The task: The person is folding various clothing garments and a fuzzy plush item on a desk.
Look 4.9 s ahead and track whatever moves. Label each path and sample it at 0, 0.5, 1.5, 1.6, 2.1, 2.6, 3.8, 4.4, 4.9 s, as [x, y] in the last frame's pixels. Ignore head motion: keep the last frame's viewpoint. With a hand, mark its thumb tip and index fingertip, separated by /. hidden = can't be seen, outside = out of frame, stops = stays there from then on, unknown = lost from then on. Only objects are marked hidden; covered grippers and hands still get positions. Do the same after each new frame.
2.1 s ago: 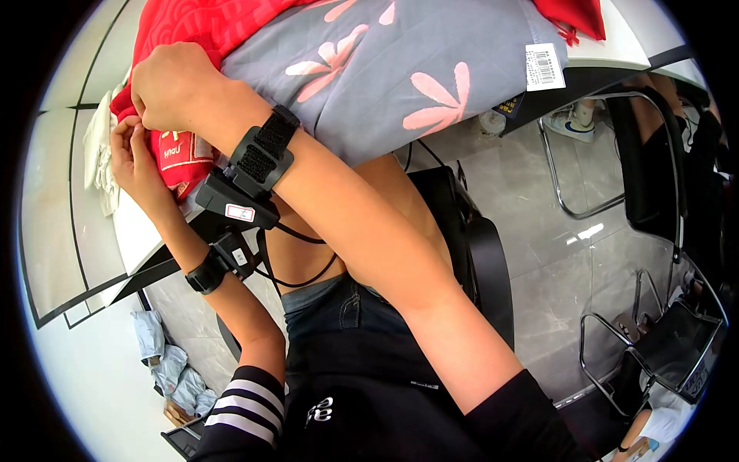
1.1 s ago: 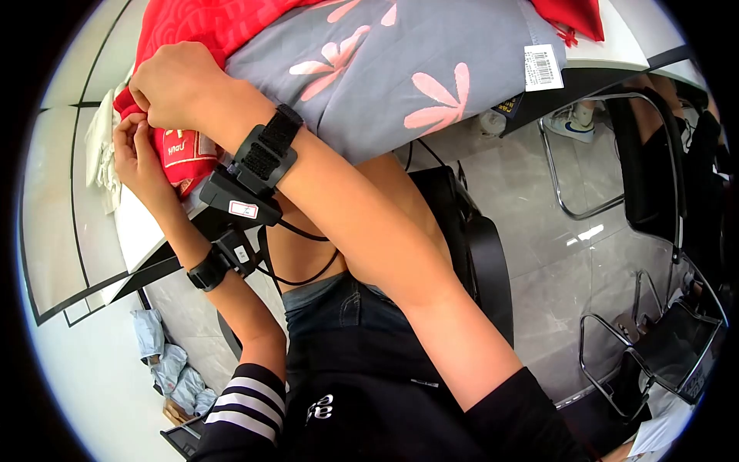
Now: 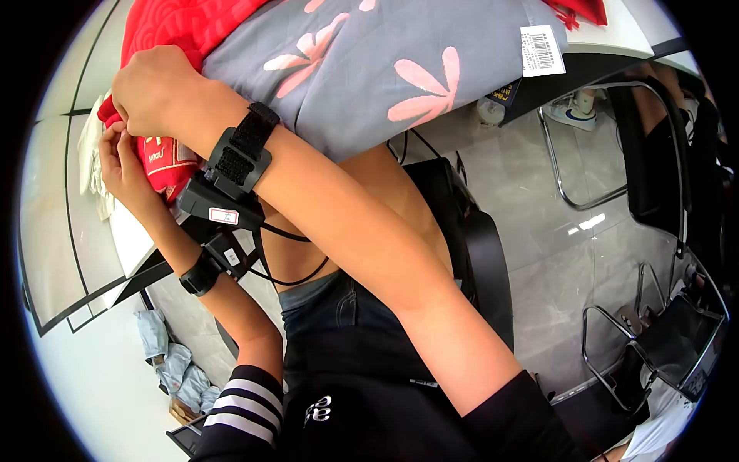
red patterned garment: [176, 29] [190, 27] [200, 20] [201, 19] [192, 26] [195, 23] [215, 11] stops
left hand: [123, 130]/[127, 120] [126, 127]/[129, 119] [111, 153]/[110, 146] [110, 158]/[108, 150] [122, 172]/[104, 162] [181, 178]/[132, 137] unknown
right hand: [128, 128]/[139, 105] [134, 110]/[137, 102] [110, 114]/[126, 101] [112, 116]/[127, 102] [117, 119]/[128, 103] [121, 115]/[130, 98] [126, 111]/[131, 98] [126, 117]/[129, 103] [128, 117]/[132, 101]

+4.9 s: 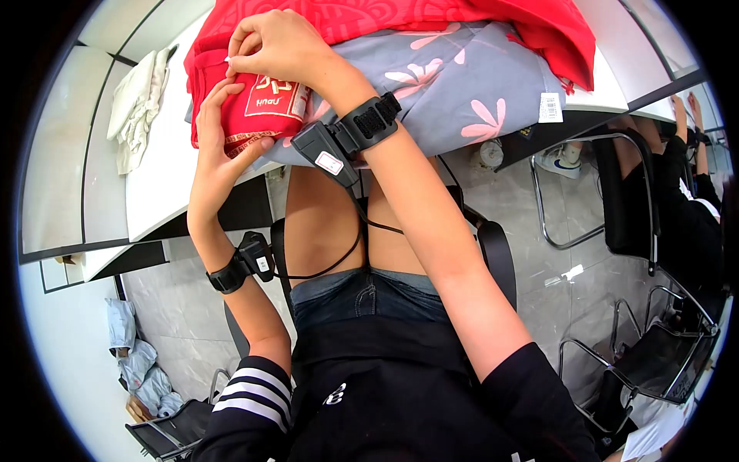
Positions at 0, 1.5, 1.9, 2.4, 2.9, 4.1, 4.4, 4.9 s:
red patterned garment: [344, 16] [343, 16] [341, 17] [326, 6] [324, 2] [341, 4] [339, 6] [347, 6]

